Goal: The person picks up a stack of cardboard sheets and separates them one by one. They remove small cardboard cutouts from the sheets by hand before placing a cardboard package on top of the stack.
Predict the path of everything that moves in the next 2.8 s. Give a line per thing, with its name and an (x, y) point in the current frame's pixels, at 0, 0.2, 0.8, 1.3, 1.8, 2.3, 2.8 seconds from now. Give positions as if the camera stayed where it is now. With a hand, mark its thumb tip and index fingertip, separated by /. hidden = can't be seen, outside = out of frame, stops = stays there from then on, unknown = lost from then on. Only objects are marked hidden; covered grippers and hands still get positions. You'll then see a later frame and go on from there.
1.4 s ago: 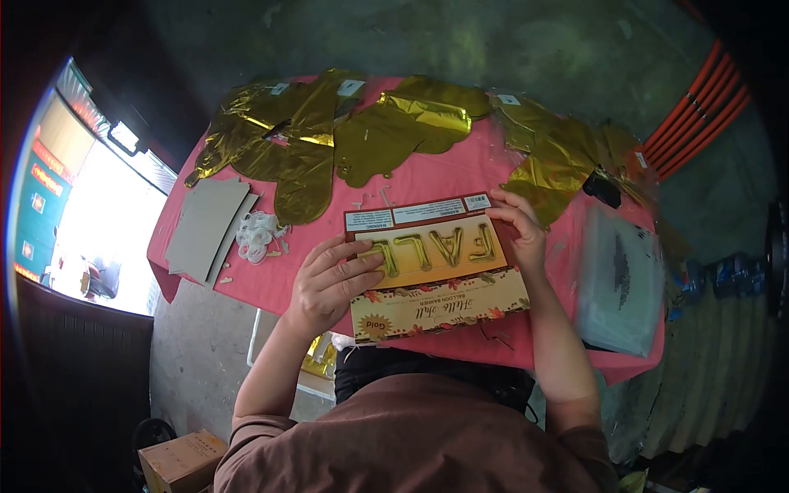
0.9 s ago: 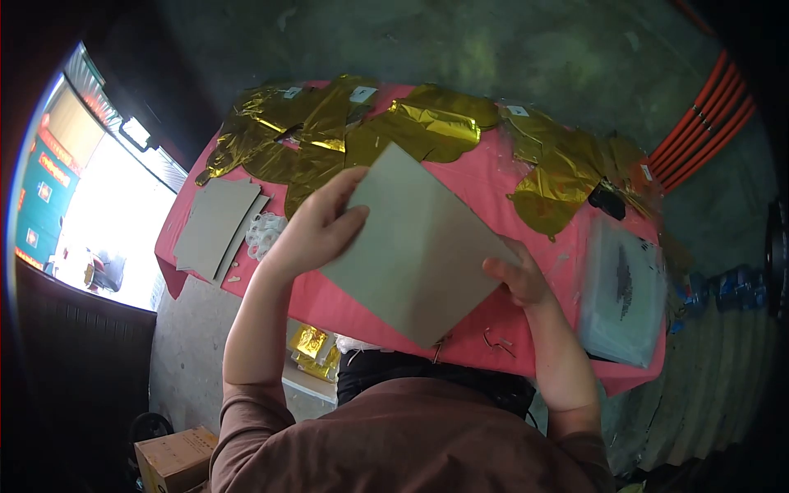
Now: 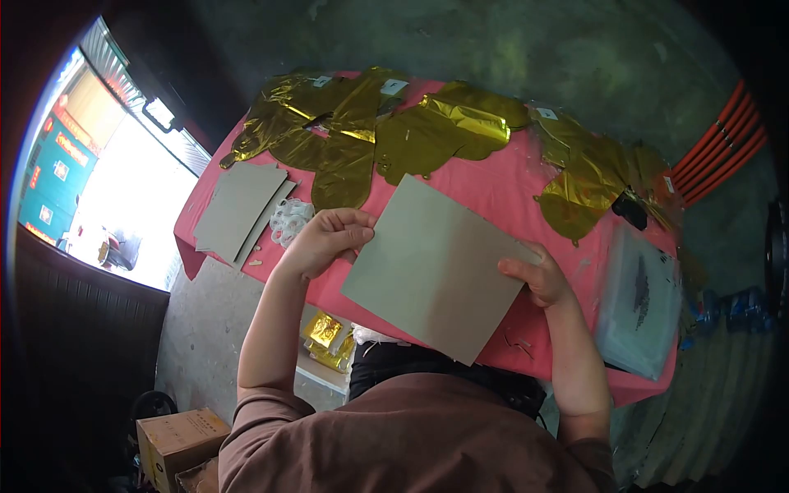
printed FALL cardboard sheet with gray back: (438, 266) (425, 251) (256, 169) (242, 211) (243, 202) (238, 198) (237, 207)
left hand: (365, 227)/(376, 219) (350, 225)/(357, 219) (211, 205)/(213, 197) (209, 248)/(204, 252) (262, 244)/(245, 229) (251, 241)/(235, 225) (341, 211)/(339, 197)
right hand: (505, 261)/(494, 246) (514, 241)/(496, 232) (512, 239)/(495, 233) (507, 244)/(491, 236) stops

